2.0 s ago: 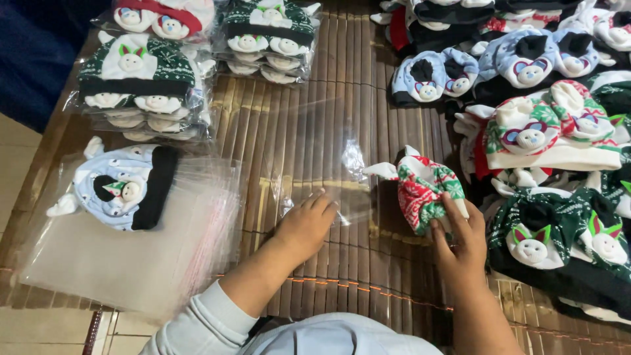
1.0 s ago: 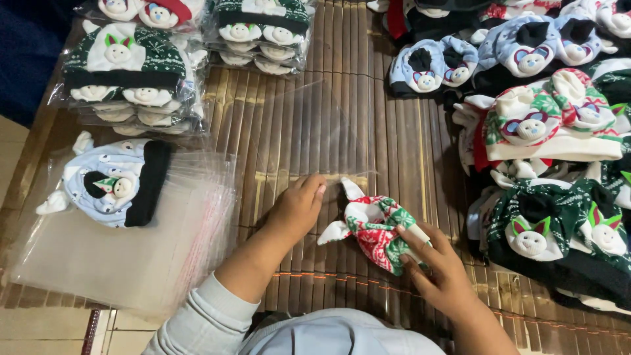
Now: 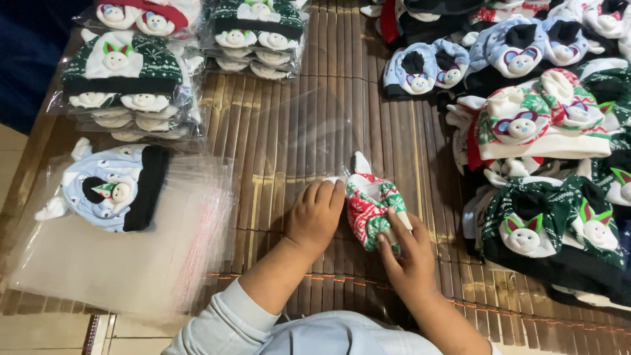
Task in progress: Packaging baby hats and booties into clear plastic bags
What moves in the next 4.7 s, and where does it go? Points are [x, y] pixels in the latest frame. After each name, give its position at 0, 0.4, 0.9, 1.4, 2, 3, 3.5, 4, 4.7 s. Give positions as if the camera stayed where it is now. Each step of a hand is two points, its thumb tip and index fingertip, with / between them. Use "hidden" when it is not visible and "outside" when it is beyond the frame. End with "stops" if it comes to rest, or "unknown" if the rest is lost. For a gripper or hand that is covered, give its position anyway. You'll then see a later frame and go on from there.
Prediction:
red and green baby hat with booties: [375, 209] [361, 195] [351, 175] [334, 157] [338, 158] [345, 154] [341, 146] [341, 147] [343, 154]
clear plastic bag: [314, 143] [325, 157] [340, 165] [337, 162] [342, 164] [349, 167] [345, 164] [347, 169] [348, 178]
left hand: [339, 196]/[340, 179] [365, 206]/[364, 179] [383, 219]/[384, 195] [380, 229]/[387, 202] [382, 219]/[385, 195] [385, 226]/[392, 208] [377, 228]/[385, 206] [312, 209]/[296, 188] [297, 205]/[284, 181]
right hand: [381, 241]/[389, 212] [371, 236]/[397, 202] [374, 219]/[385, 191] [338, 201]/[357, 169] [358, 210]/[357, 180] [336, 210]/[337, 175] [342, 210]/[334, 178] [433, 189]/[426, 192] [406, 196]/[404, 196]

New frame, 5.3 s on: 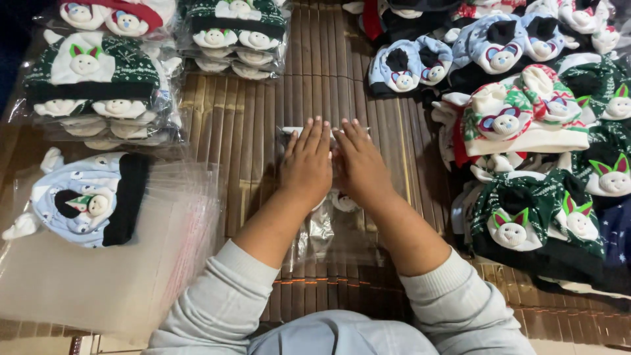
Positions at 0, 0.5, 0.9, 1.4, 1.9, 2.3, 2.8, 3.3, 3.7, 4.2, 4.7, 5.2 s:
red and green baby hat with booties: [332, 166] [326, 162] [325, 166] [328, 171] [327, 174] [329, 173] [329, 173] [329, 171] [331, 168] [329, 183] [328, 183] [329, 177]
clear plastic bag: [332, 202] [324, 197] [323, 200] [329, 198] [329, 199] [329, 197] [329, 198] [329, 184] [331, 170] [329, 184] [328, 185] [329, 179]
left hand: [329, 154]/[327, 123] [325, 165]/[320, 134] [325, 166]/[319, 134] [288, 181]/[289, 158] [276, 217]/[277, 217] [276, 217]/[275, 212] [283, 224]/[272, 202] [278, 214]/[270, 187] [275, 217]/[288, 197] [277, 240]/[280, 208] [280, 202]/[266, 197] [287, 191]/[286, 193]
right hand: [338, 155]/[336, 130] [331, 160]/[330, 136] [330, 163]/[330, 137] [377, 173]/[382, 165] [383, 217]/[382, 217] [383, 221]/[382, 220] [381, 225]/[381, 223] [382, 216]/[382, 213] [387, 210]/[391, 204] [381, 236]/[378, 228] [381, 206]/[382, 206] [368, 204]/[375, 195]

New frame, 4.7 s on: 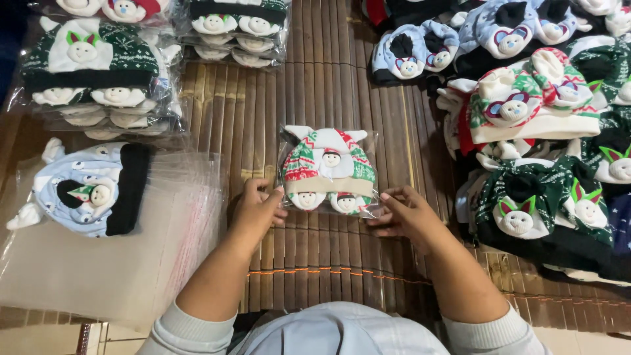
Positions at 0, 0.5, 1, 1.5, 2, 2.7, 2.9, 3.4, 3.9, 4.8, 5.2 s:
red and green baby hat with booties: [329, 170] [330, 164] [339, 154] [335, 169] [337, 177] [337, 175] [336, 176] [333, 172] [335, 174] [324, 180] [326, 183]
clear plastic bag: [329, 172] [330, 166] [339, 156] [335, 170] [337, 178] [337, 178] [336, 178] [333, 175] [335, 177] [327, 183] [328, 185]
left hand: [281, 189]/[267, 184] [288, 178]/[287, 181] [287, 182]/[279, 178] [294, 176]/[285, 168] [305, 188]/[285, 159] [338, 164]/[333, 133] [336, 166]/[330, 136] [332, 165]/[329, 136] [332, 167]/[329, 137] [284, 143]/[290, 121] [261, 188]/[261, 192]
right hand: [383, 193]/[385, 193] [370, 190]/[377, 182] [376, 193]/[389, 181] [372, 205]/[384, 185] [379, 181]/[391, 173] [343, 163]/[344, 138] [341, 164]/[341, 139] [338, 168]/[339, 141] [339, 168]/[340, 137] [334, 176]/[344, 140] [333, 226]/[318, 196]

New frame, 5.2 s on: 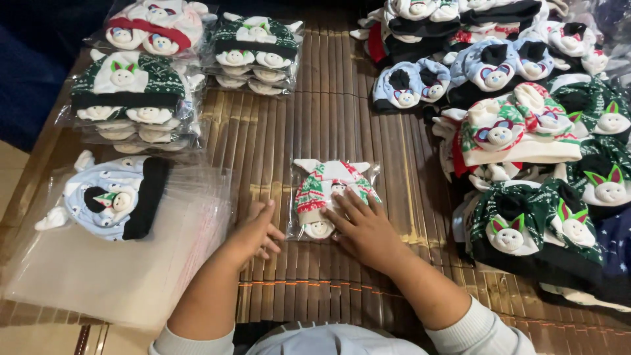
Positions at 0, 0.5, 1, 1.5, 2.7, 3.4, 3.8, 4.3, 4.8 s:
red and green baby hat with booties: [330, 197] [325, 200] [325, 202] [321, 191] [281, 33] [280, 33] [262, 28] stops
clear plastic bag: [332, 199] [328, 202] [329, 205] [323, 193] [282, 36] [281, 36] [263, 30] stops
left hand: [270, 201]/[269, 206] [301, 206]/[289, 197] [299, 210]/[289, 195] [293, 199]/[292, 172] [290, 22]/[278, 5] [291, 30]/outside [332, 138]/[332, 100] [341, 160]/[339, 138] [341, 160]/[338, 136]
right hand: [336, 239]/[323, 209] [331, 244]/[319, 218] [320, 250]/[318, 204] [342, 222]/[333, 188] [339, 207]/[345, 181] [339, 204]/[347, 180] [355, 184]/[353, 174] [414, 113]/[419, 84] [401, 107]/[399, 91]

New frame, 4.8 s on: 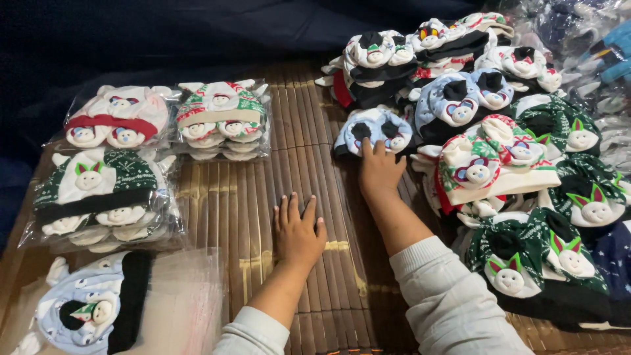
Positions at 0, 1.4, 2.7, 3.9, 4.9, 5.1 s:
light blue baby hat with round ears: [365, 145] [331, 263] [326, 261] [338, 258] stops
light blue baby bootie: [394, 132] [369, 261] [393, 237] stops
light blue baby bootie: [362, 133] [263, 249] [263, 268] stops
left hand: [320, 221]/[314, 197] [270, 273]/[259, 243] [299, 227]/[296, 220] [346, 232]/[335, 221] [355, 237]/[344, 211] [349, 241]/[337, 211]
right hand: [370, 154]/[366, 140] [378, 274]/[365, 257] [350, 298]/[336, 281] [344, 301]/[345, 295] [347, 308]/[348, 302] [358, 292]/[354, 269]

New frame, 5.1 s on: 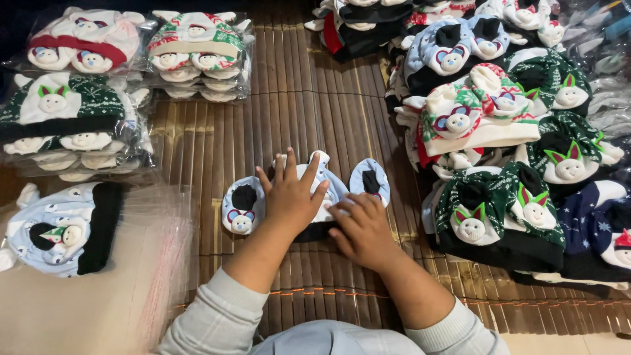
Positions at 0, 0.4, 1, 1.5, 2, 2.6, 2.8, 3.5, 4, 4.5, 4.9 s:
light blue baby hat with round ears: [311, 200] [305, 200] [300, 198] [302, 197] [303, 196] [306, 197] [304, 199] [307, 196] [315, 198] [293, 197] [301, 198]
light blue baby bootie: [370, 181] [365, 181] [341, 194] [319, 227] [321, 231] [331, 229] [332, 229] [316, 235] stops
light blue baby bootie: [244, 205] [244, 205] [244, 205] [244, 205] [244, 205] [244, 205] [244, 205] [244, 205] [244, 201] [332, 180] [342, 194]
left hand: [325, 185]/[316, 155] [308, 243]/[316, 207] [297, 204]/[301, 196] [305, 207]/[308, 196] [305, 210]/[312, 208] [306, 221]/[307, 220] [298, 228]/[304, 219] [293, 234]/[296, 214] [295, 221]/[301, 203] [293, 227]/[299, 211] [287, 229]/[294, 211]
right hand: [327, 229]/[326, 208] [367, 214]/[352, 181] [351, 228]/[337, 203] [310, 245]/[298, 231] [331, 232]/[326, 225] [342, 234]/[338, 225] [359, 233]/[348, 216] [275, 238]/[271, 219] [243, 220]/[241, 204] [351, 182]/[346, 173] [343, 223]/[335, 206]

